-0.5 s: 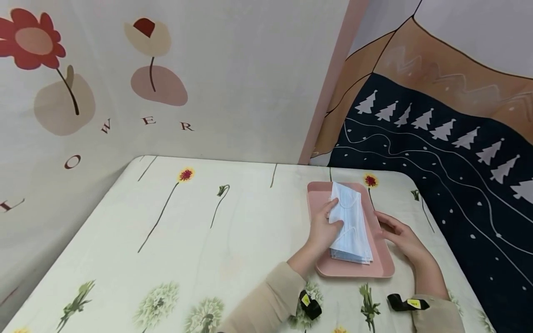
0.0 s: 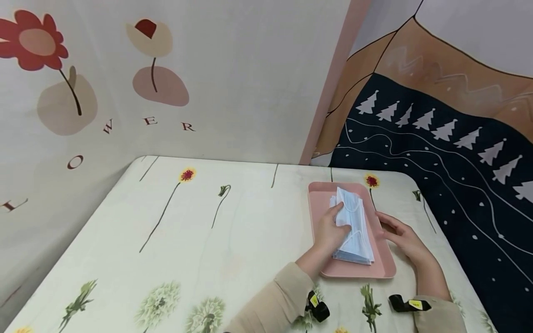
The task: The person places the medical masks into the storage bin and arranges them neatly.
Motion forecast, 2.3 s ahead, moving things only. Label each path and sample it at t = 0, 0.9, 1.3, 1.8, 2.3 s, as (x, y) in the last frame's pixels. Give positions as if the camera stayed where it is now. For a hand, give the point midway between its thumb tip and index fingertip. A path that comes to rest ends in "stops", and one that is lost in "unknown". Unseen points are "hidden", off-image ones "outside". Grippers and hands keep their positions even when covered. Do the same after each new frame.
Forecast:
left hand: (339, 215) (344, 222) (343, 225) stops

